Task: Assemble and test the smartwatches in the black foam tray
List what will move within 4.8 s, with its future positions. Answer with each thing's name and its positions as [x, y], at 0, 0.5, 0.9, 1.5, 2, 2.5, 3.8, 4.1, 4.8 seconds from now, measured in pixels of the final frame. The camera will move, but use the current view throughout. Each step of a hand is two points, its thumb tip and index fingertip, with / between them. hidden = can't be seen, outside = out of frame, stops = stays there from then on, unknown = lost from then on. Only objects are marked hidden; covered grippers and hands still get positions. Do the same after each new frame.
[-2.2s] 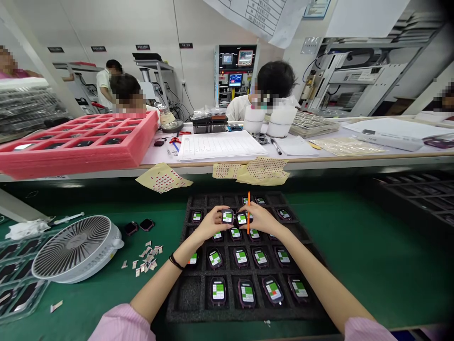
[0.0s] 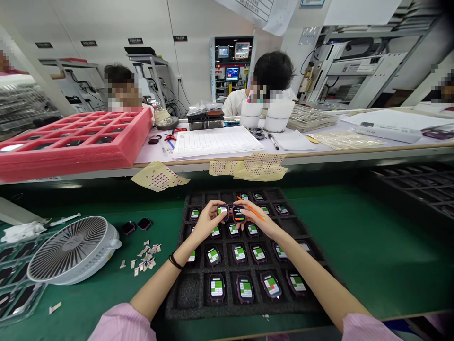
left hand: [228, 211]/[224, 205] [224, 207]/[224, 204] [221, 222]/[222, 197] [222, 208]/[219, 198] [220, 204]/[219, 196] [224, 210]/[219, 198] [221, 203]/[220, 205] [226, 209]/[221, 206] [222, 205]/[222, 204]

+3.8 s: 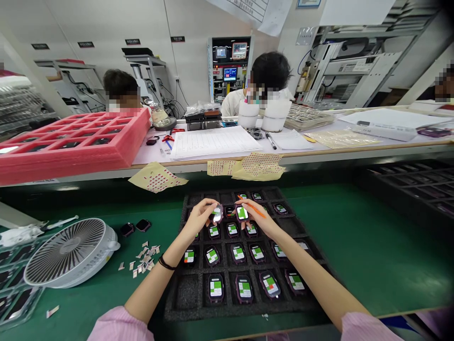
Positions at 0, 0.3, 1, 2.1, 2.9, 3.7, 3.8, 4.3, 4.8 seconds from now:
right hand: [242, 205]/[236, 204] [238, 213]/[233, 203] [241, 207]/[239, 205] [238, 218]/[233, 200] [243, 204]/[237, 202] stops

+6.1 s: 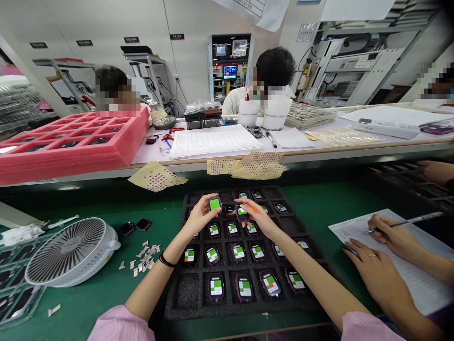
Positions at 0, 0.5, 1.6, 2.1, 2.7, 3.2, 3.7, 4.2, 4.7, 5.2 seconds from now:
orange plastic stick: [250, 206] [243, 211] [247, 218] [245, 213] [268, 214] [270, 216] [266, 220] [265, 219] [259, 209] [251, 213]
purple smartwatch: [214, 204] [229, 220] [226, 223] [225, 221] [226, 218] [227, 221] [226, 220] [225, 219] [225, 215] [229, 214]
purple smartwatch: [242, 211] [237, 219] [235, 221] [232, 220] [233, 216] [234, 219] [232, 218] [231, 218] [232, 215] [238, 211]
left hand: [221, 208]/[218, 196] [231, 228]/[233, 211] [237, 230]/[238, 212] [237, 226]/[234, 209] [235, 224]/[231, 206] [233, 226]/[231, 208] [231, 226]/[231, 207] [233, 225]/[231, 207] [232, 220]/[231, 206] [236, 222]/[233, 206]
right hand: [241, 205]/[235, 201] [234, 210]/[227, 207] [233, 222]/[230, 215] [238, 211]/[231, 208] [269, 200]/[253, 217] [270, 200]/[252, 222] [263, 209]/[243, 223] [263, 204]/[244, 223] [248, 203]/[245, 212] [233, 216]/[247, 215]

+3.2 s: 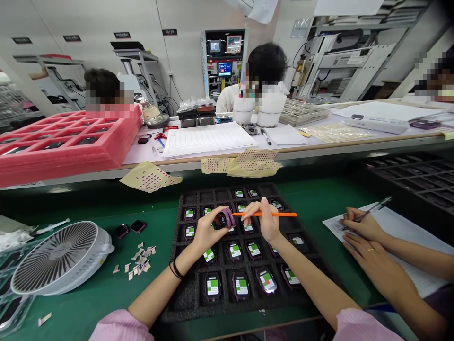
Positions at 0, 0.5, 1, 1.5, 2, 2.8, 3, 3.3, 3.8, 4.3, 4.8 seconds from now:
orange plastic stick: [265, 214] [260, 219] [260, 217] [254, 207] [246, 212] [251, 208] [251, 207] [252, 208] [251, 208] stops
purple smartwatch: [223, 220] [221, 219] [220, 218] [221, 214] [224, 213] [219, 206] [218, 206] [219, 210] [219, 209] [220, 209] [220, 224]
purple smartwatch: [230, 218] [228, 217] [227, 217] [227, 214] [233, 210] [236, 206] stops
left hand: [228, 225]/[226, 207] [227, 225]/[227, 205] [229, 224]/[226, 206] [227, 219]/[226, 205] [232, 221]/[229, 204] [226, 213]/[218, 197] [225, 213]/[218, 198] [224, 209]/[220, 200] [224, 209]/[218, 199] [226, 211]/[219, 200] [232, 216]/[226, 217]
right hand: [264, 198]/[247, 221] [258, 207]/[238, 222] [257, 203]/[239, 222] [243, 201]/[240, 211] [228, 215]/[242, 213] [236, 207]/[247, 209] [236, 207]/[247, 210] [237, 206]/[248, 208] [236, 206]/[247, 209] stops

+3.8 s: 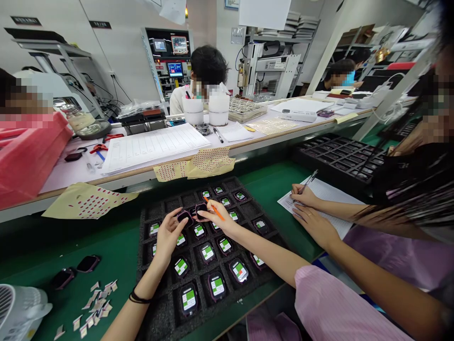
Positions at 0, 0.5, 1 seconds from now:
purple smartwatch: [184, 219] [185, 218] [188, 233]
left hand: [189, 218]/[182, 208] [191, 219]/[184, 209] [199, 222]/[194, 224]

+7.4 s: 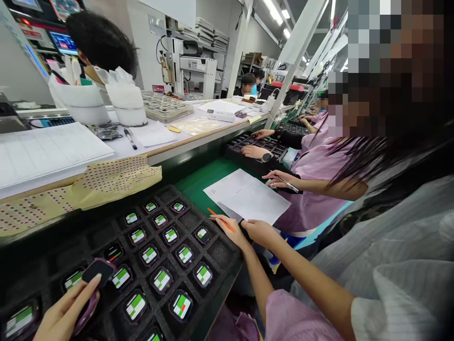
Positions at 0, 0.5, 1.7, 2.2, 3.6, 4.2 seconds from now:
orange plastic stick: [221, 221] [205, 233] [126, 263] hidden [158, 197] [150, 198]
purple smartwatch: hidden hidden [94, 288] [33, 277] [59, 264] [59, 264]
purple smartwatch: hidden hidden [126, 252] [94, 247] hidden hidden
right hand: [232, 222]/[227, 222] [226, 213]/[222, 215] [106, 267]/[121, 250] [81, 245]/[86, 245] [146, 205]/[145, 202] [146, 201]/[139, 204]

